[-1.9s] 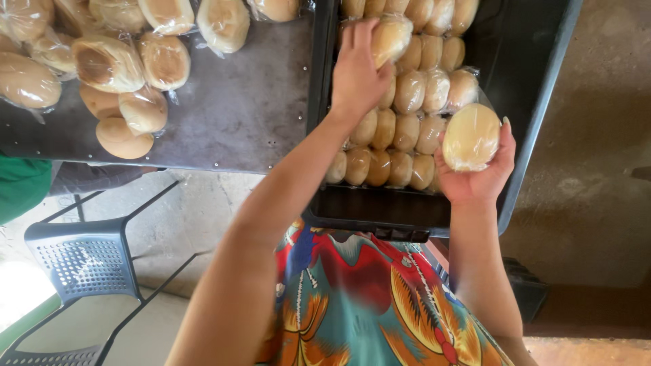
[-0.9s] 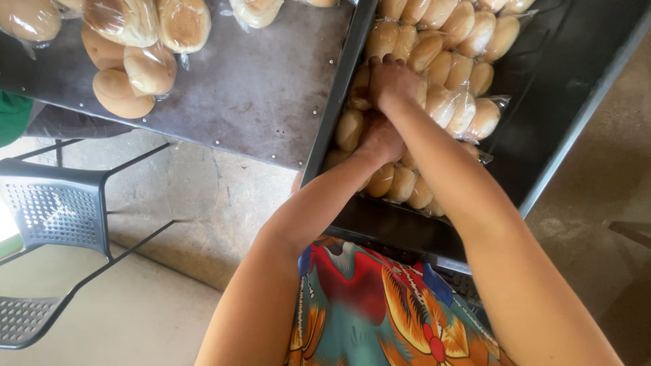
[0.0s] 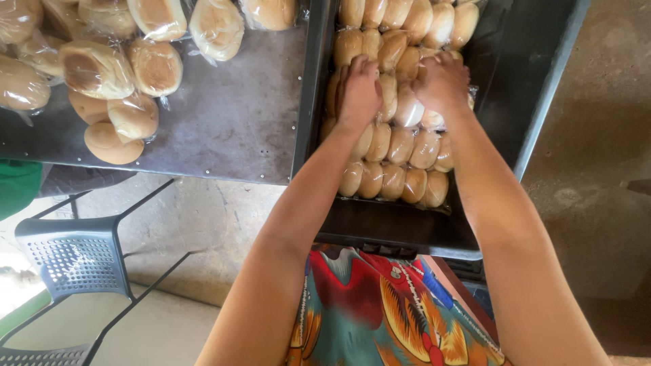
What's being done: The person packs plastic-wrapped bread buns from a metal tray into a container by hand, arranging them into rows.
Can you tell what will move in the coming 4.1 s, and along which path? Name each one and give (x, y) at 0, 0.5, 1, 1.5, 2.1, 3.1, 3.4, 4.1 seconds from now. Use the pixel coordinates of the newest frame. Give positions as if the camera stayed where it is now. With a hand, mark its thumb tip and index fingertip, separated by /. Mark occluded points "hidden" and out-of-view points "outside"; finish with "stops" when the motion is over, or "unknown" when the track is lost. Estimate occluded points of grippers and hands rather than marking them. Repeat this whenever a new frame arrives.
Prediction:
plastic-wrapped golden bun: (387, 97) (363, 93) stops
left hand: (378, 84)/(376, 64) (361, 74)/(364, 73) (361, 83)/(365, 70) (363, 72)/(366, 65) (365, 76)/(365, 70) (363, 77)/(365, 66) (368, 74)/(368, 42) (370, 66)/(376, 63)
right hand: (408, 85)/(417, 73) (381, 79)/(375, 67) (373, 82)/(372, 83) (373, 84)/(375, 82) (380, 86)/(378, 74) (379, 81)/(378, 76) (375, 63)/(376, 59) (378, 72)/(374, 68)

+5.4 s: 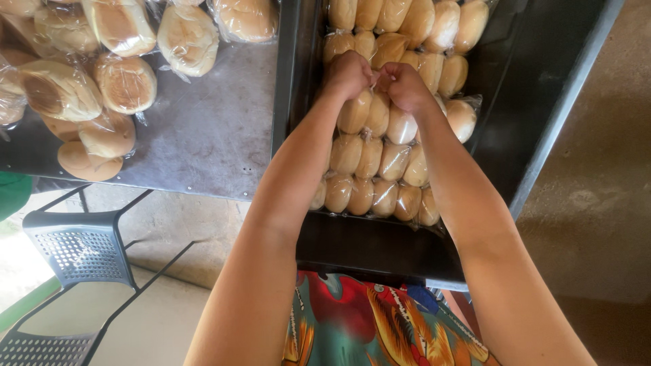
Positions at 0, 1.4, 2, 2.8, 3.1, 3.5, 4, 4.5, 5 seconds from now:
wrapped bun with browned base: (60, 89) (69, 93) (306, 198) (344, 211) (360, 238) outside (468, 139) (497, 56) (495, 69)
plastic-wrapped golden bun: (126, 82) (126, 82) (126, 82) (236, 141) (316, 247) (311, 325) (439, 131) (466, 52) (467, 55)
plastic-wrapped pale bun: (107, 133) (107, 133) (107, 133) (107, 133) (107, 133) (127, 119) (301, 94) (423, 67) (430, 63)
left hand: (376, 79)/(367, 76) (170, 76)/(123, 45) (289, 177)/(283, 144) (235, 158)/(229, 123) (269, 218)/(290, 197) (150, 138)/(108, 107) (263, 96)/(286, 41) (438, 42)/(423, 32) (441, 53)/(421, 35)
right hand: (380, 78)/(380, 85) (406, 143)/(415, 122) (319, 219)/(314, 157) (377, 209)/(341, 172) (378, 229)/(334, 200) outside/(322, 338) (471, 146)/(486, 116) (460, 63)/(487, 41) (453, 73)/(473, 49)

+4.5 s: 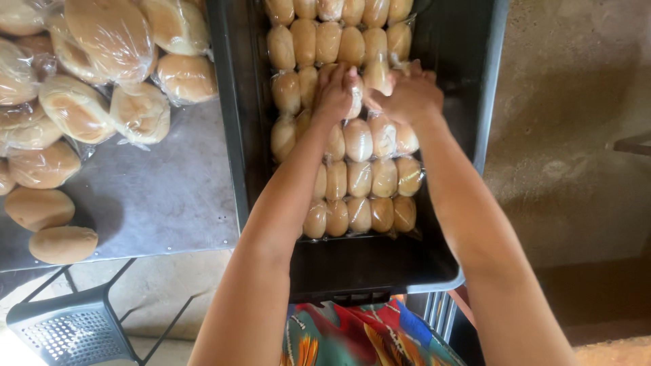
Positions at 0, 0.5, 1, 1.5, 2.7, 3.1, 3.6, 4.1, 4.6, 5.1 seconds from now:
wrapped bun with browned base: (404, 77) (406, 89) (409, 100) hidden (403, 84) stops
plastic-wrapped golden bun: (377, 77) (381, 79) (387, 95) hidden (378, 82) stops
plastic-wrapped pale bun: (350, 94) (356, 89) (362, 85) (360, 92) (353, 90) stops
plastic-wrapped pale bun: (140, 112) (140, 112) (140, 112) (140, 112) (217, 163) (263, 195) (279, 192) (366, 254) (397, 273) (399, 263)
wrapped oval bun with browned base: (77, 108) (77, 108) (77, 108) (77, 108) (77, 108) (134, 102) (232, 172) (316, 244) (344, 261) (350, 257)
plastic-wrapped golden bun: (186, 77) (186, 77) (186, 77) (186, 77) (186, 77) (186, 77) (186, 77) (196, 64) (214, 81) (170, 145)
left hand: (355, 71)/(343, 62) (361, 79)/(343, 64) (377, 90)/(359, 68) (386, 124)/(346, 73) (152, 139)/(171, 139) (150, 119)/(105, 116) (248, 212)/(212, 186) (177, 76)/(170, 57) (220, 126)/(210, 96) (193, 156)/(130, 135)
right hand: (375, 88)/(396, 62) (375, 96)/(386, 72) (385, 60)/(394, 48) (376, 75)/(383, 71) (210, 201)/(162, 174) (248, 225)/(242, 183) (285, 227)/(277, 167) (399, 251)/(363, 215) (428, 278)/(376, 235) (422, 256)/(380, 224)

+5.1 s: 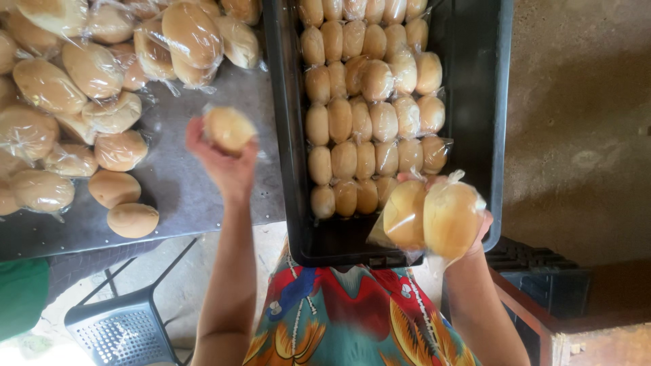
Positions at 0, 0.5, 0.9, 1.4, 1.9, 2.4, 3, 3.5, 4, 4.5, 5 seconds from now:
plastic-wrapped pale bun: (452, 218) (528, 198) (384, 54) (365, 67) (348, 77) stops
wrapped oval bun with browned base: (406, 213) (470, 183) (402, 133) (336, 84) (325, 78) stops
plastic-wrapped golden bun: (230, 130) (372, 68) (375, 72) (379, 76) (383, 81) (373, 84) (367, 79) stops
large wrapped golden bun: (191, 34) (191, 34) (191, 34) (191, 34) (191, 34) (191, 34) (191, 34) (191, 34) (279, 122) (314, 219) (328, 181)
plastic-wrapped oval bun: hidden hidden hidden hidden hidden hidden hidden (171, 68) (171, 68) (225, 58) (249, 135)
left hand: (256, 133)/(206, 113) (380, 84)/(367, 55) (399, 112)/(392, 85) (413, 108)/(401, 87) (398, 97)/(391, 87) (372, 99)/(363, 66) (389, 100)/(370, 74) (344, 63)/(317, 27) (265, 150)/(258, 96) (249, 79)/(207, 50) (241, 139)/(256, 119)
right hand: (476, 206)/(430, 185) (550, 185)/(506, 160) (397, 53)/(400, 33) (328, 67)/(342, 46) (354, 44)/(364, 37) (393, 73)/(402, 67) (395, 83)/(413, 66) (393, 100)/(415, 75) (355, 154)/(332, 140) (332, 215)/(316, 187) (350, 191)/(318, 147)

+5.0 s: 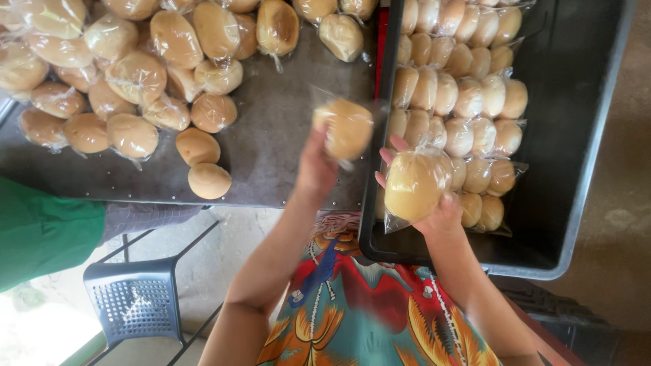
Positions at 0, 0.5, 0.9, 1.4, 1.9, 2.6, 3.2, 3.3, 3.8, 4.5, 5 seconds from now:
large wrapped golden bun: (415, 185) (447, 204) (513, 180) (525, 61) (528, 63) (533, 66) stops
plastic-wrapped oval bun: (344, 128) (407, 189) (492, 163) (505, 58) (502, 54) (505, 62) stops
wrapped bun with browned base: (277, 26) (286, 19) (299, 36) (470, 70) (474, 66) (479, 61) stops
plastic-wrapped pale bun: (341, 37) (341, 37) (341, 37) (341, 37) (341, 37) (341, 37) (373, 121) (379, 128) (382, 173) (424, 180) (454, 194)
wrapped oval golden bun: (176, 40) (176, 40) (176, 40) (176, 40) (176, 40) (176, 40) (176, 40) (176, 40) (184, 43) (385, 167) (412, 184)
wrapped oval bun with browned base: (216, 30) (216, 30) (216, 30) (216, 30) (216, 30) (216, 30) (216, 30) (216, 30) (216, 30) (216, 30) (332, 47)
left hand: (328, 131)/(341, 115) (295, 32)/(261, 19) (297, 45)/(263, 36) (488, 55)/(466, 44) (488, 55)/(480, 47) (458, 9)/outside (361, 144)/(347, 96) (352, 156)/(345, 121) (210, 60)/(151, 21) (363, 167)/(369, 135) (341, 42)/(321, 14)
right hand: (442, 198)/(408, 151) (478, 203)/(450, 177) (546, 182)/(524, 158) (492, 68)/(523, 54) (493, 61)/(519, 27) (496, 84)/(518, 60) (354, 151)/(382, 118) (367, 137)/(379, 120) (403, 184)/(383, 149) (453, 176)/(415, 152) (484, 185)/(454, 168)

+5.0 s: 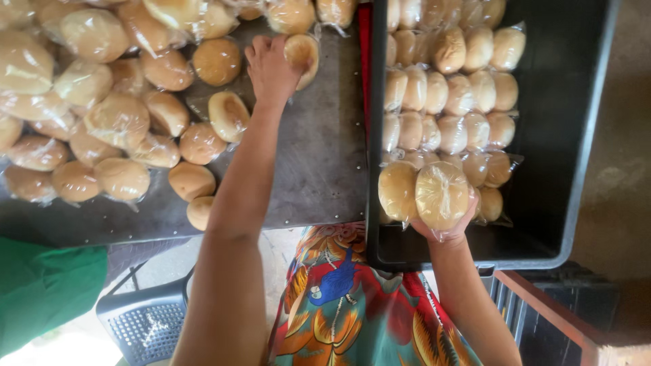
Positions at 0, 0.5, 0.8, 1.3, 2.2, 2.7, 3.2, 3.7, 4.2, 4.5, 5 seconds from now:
plastic-wrapped pale bun: (441, 195) (454, 82) (436, 36) hidden hidden hidden hidden hidden hidden hidden hidden
wrapped oval golden bun: (399, 190) (427, 79) (421, 28) hidden hidden hidden hidden hidden hidden hidden hidden
wrapped oval bun with browned base: (300, 59) (341, 35) (407, 25) hidden hidden hidden hidden hidden hidden hidden hidden
wrapped pale bun with browned base: (229, 115) (229, 115) (229, 115) (229, 115) (229, 115) (225, 118) (315, 164) (327, 178) (330, 177) (338, 175) (323, 178)
wrapped round brown bun: (201, 142) (201, 142) (201, 142) (201, 142) (201, 142) (201, 142) (201, 142) (255, 131) (317, 125) stops
wrapped round pale bun: (117, 120) (117, 120) (117, 120) (117, 120) (117, 120) (117, 120) (117, 116) (218, 109) (294, 150) (296, 152) (354, 195)
plastic-wrapped golden bun: (166, 112) (166, 112) (166, 112) (166, 112) (166, 112) (166, 112) (166, 112) (177, 105) (230, 110) stops
plastic-wrapped pale bun: (155, 150) (155, 150) (155, 150) (155, 150) (155, 150) (155, 150) (155, 150) (131, 122) (150, 160) stops
left hand: (307, 56)/(283, 31) (352, 21)/outside outside (395, 45)/(402, 17) (429, 56)/(440, 5) (228, 121)/(209, 119) (86, 123)/(85, 125) (204, 119)/(160, 117) (300, 148)/(265, 132) (303, 152)/(280, 137) (233, 116)/(204, 108)
right hand: (469, 183)/(438, 170) (477, 74)/(462, 64) (410, 36)/(430, 22) (408, 54)/(433, 23) (454, 56)/(472, 37) (372, 185)/(380, 167) (308, 208)/(311, 186) (307, 195)/(312, 174) (326, 182)/(329, 159) (314, 193)/(320, 163) (372, 208)/(341, 171)

